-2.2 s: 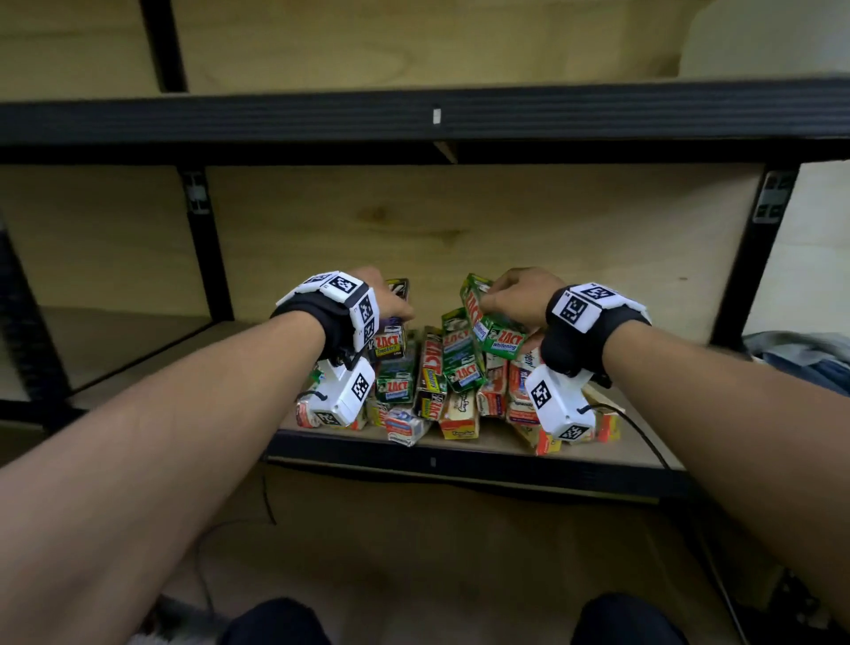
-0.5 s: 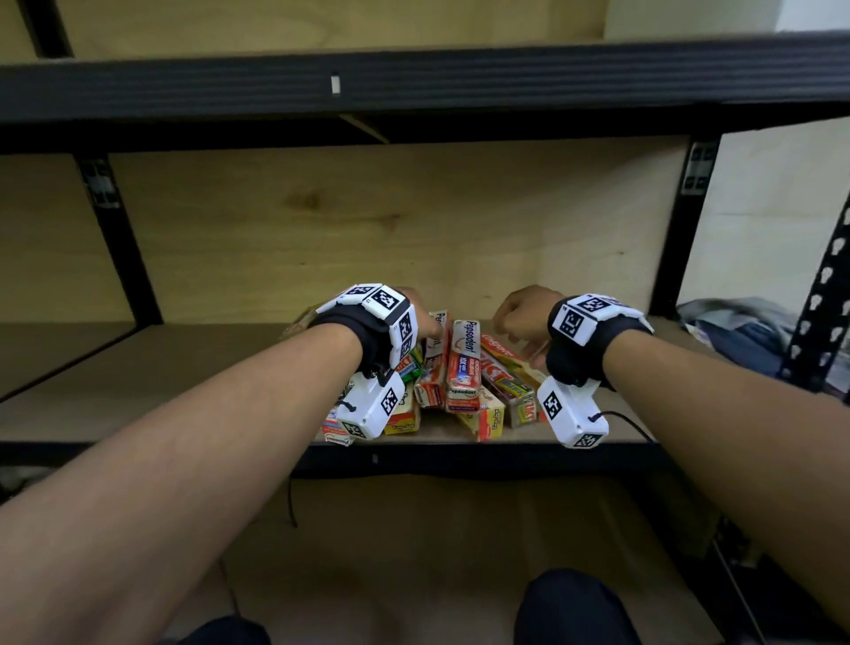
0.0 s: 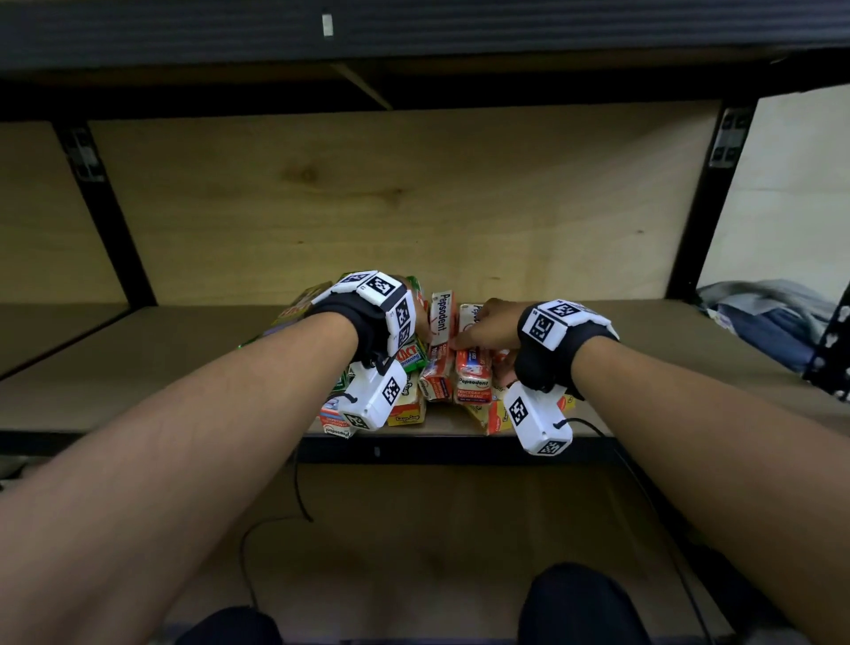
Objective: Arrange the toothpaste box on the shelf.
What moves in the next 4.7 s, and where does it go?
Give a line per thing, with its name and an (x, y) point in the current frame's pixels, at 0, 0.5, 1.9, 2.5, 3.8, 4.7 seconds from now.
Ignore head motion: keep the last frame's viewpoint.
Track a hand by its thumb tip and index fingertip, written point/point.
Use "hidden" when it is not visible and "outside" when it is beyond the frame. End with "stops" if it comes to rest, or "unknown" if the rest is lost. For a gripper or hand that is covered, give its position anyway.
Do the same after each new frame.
green Zact toothpaste box: hidden (403, 283) (343, 300) stops
white and red Pepsodent box: (471, 359) (485, 349) (400, 332) (402, 327) (306, 294) hidden
right hand: (442, 352)/(467, 338) (466, 327)/(485, 319) (385, 310)/(398, 310) (431, 321)/(446, 321) (296, 271)/(291, 264) (337, 275)/(339, 270)

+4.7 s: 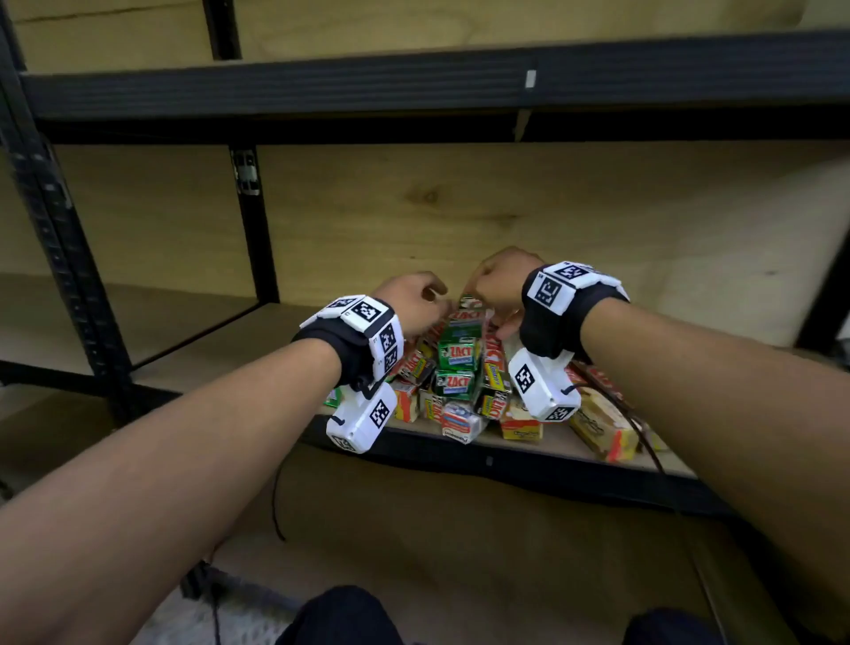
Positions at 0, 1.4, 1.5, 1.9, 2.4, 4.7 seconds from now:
red and yellow Colgate box: hidden (713, 401) (726, 404) (749, 401) (769, 411) (769, 411)
red and yellow Colgate box: (602, 424) (612, 425) (620, 418) (665, 357) (683, 319) (730, 390)
left hand: (457, 301)/(446, 294) (591, 412)/(619, 404) (600, 401)/(632, 396) (668, 334)/(675, 325) (681, 278)/(673, 282) (641, 391)/(661, 381)
right hand: (471, 291)/(469, 286) (724, 411)/(733, 391) (740, 406)/(749, 393) (771, 398)/(751, 392) (754, 376)/(747, 365) (801, 450)/(757, 407)

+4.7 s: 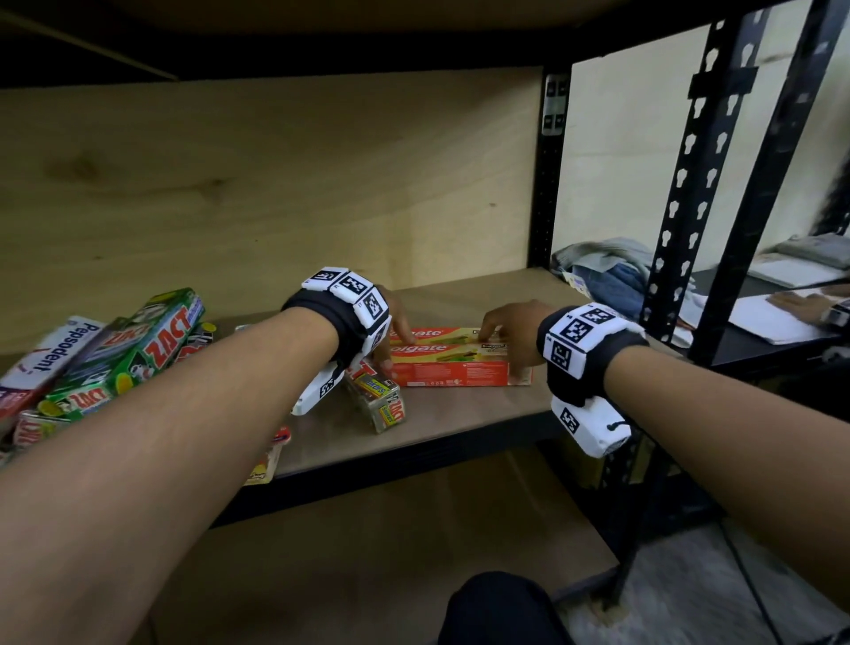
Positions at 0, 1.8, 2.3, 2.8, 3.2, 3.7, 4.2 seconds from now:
white and red Pepsodent box: (216, 310) (216, 310) (254, 416) (251, 398) (291, 352) (343, 361) (347, 390)
dark Zact toothpaste box: (376, 394) (336, 394) (292, 432) (266, 449) stops
left hand: (381, 358)/(405, 340) (253, 373)/(249, 363) (288, 375)/(250, 376) (284, 376)/(244, 378) (293, 344)/(281, 340) (278, 387)/(284, 386) unknown
right hand: (514, 373)/(483, 340) (320, 382)/(340, 352) (283, 402)/(309, 379) (314, 378)/(306, 365) (292, 329)/(300, 344) (338, 356)/(342, 356) (338, 380)/(352, 352)

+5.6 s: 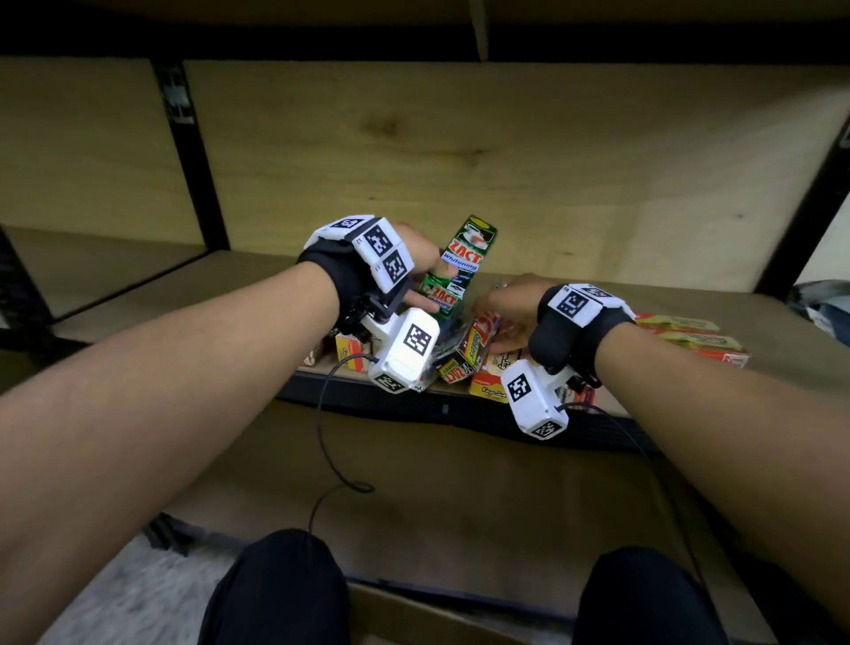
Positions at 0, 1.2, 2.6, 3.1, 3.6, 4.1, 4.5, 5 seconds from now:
green Zact toothpaste box: (460, 262) (303, 289) stops
dark Zact toothpaste box: (470, 347) (549, 324) (559, 325) stops
red and yellow Colgate box: (493, 378) (493, 378) (474, 309) (544, 255) (695, 250) (745, 359) (700, 382) (687, 371)
left hand: (456, 275)/(453, 274) (298, 292)/(294, 281) (400, 271)/(397, 254) (497, 322)/(512, 248) (612, 294)/(627, 249) (653, 375)/(700, 330) (631, 355)/(645, 340) (634, 352)/(630, 341)
right hand: (474, 314)/(482, 315) (562, 296)/(569, 300) (493, 333)/(462, 297) (608, 265)/(585, 207) (719, 276)/(713, 225) (799, 389)/(775, 327) (751, 404)/(714, 350) (729, 389)/(706, 348)

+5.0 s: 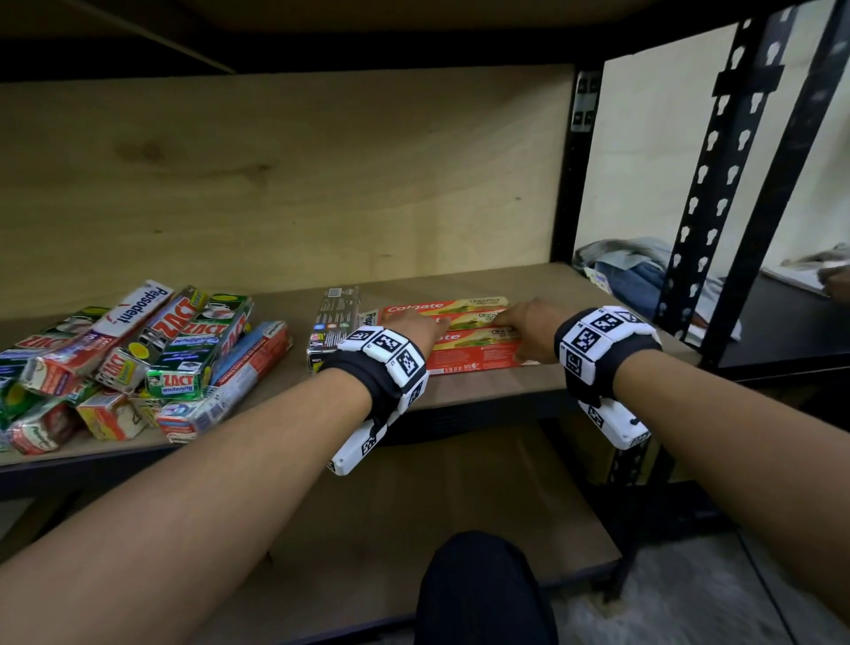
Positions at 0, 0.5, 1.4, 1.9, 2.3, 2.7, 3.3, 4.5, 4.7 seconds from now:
dark Zact toothpaste box: (153, 339) (153, 339) (153, 339) (153, 339) (153, 339) hidden hidden (136, 366) (139, 363)
white and red Pepsodent box: (100, 336) (100, 336) (100, 336) (55, 340) (79, 335) (107, 330) (157, 352) hidden hidden
green Zact toothpaste box: (179, 375) (179, 375) (179, 375) (190, 375) (237, 360) (262, 381) (281, 388) (276, 408) (276, 408)
green Zact toothpaste box: (212, 323) (212, 323) (212, 323) (212, 323) (212, 323) (212, 323) (212, 323) (118, 352) (123, 348)
left hand: (426, 343)/(428, 331) (429, 343)/(416, 346) (96, 323)/(69, 332) (108, 339)/(102, 332) unknown
right hand: (510, 357)/(493, 323) (483, 337)/(479, 310) (176, 315)/(215, 312) (157, 347)/(187, 343) (201, 338)/(232, 330) (243, 364)/(260, 350) (281, 366)/(292, 345) (86, 350)/(147, 348) (88, 345)/(144, 345)

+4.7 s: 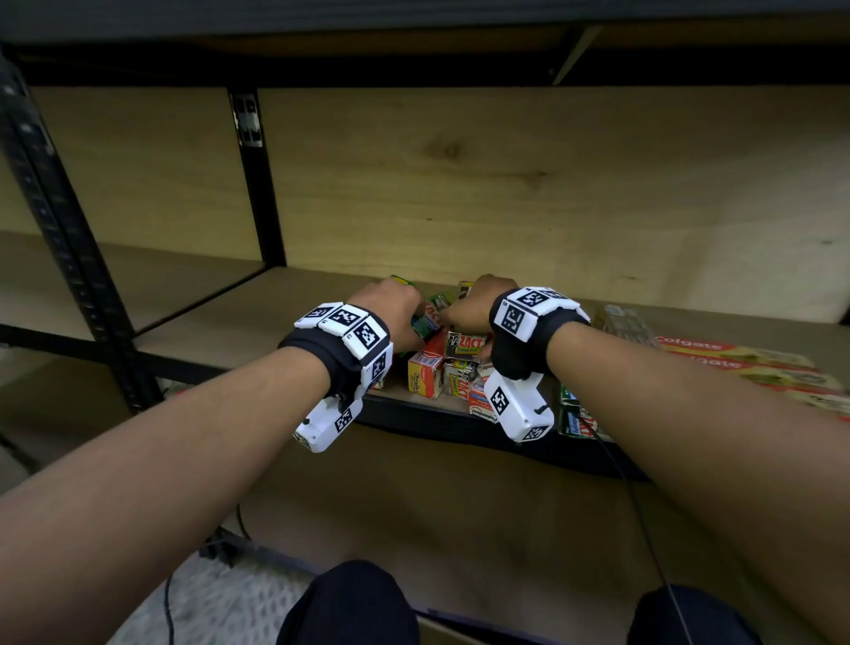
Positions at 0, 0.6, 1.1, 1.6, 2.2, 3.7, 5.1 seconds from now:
dark Zact toothpaste box: (466, 339) (532, 316) (608, 340) (591, 364) (599, 356) (599, 356) hidden
red and yellow Colgate box: (426, 370) (426, 370) hidden hidden (481, 326) (541, 239) outside
green Zact toothpaste box: (428, 319) (471, 273) (545, 298) (540, 315) (549, 340) (549, 340) hidden
left hand: (424, 339)/(417, 314) (466, 282)/(453, 265) (554, 304)/(530, 288) (547, 341)/(525, 311) (470, 343)/(471, 340) (517, 272)/(507, 247) (768, 379)/(762, 328)
right hand: (431, 314)/(464, 323) (507, 293)/(517, 300) (578, 313)/(601, 322) (570, 330)/(597, 335) (603, 339)/(588, 323) (584, 274)/(577, 270) outside

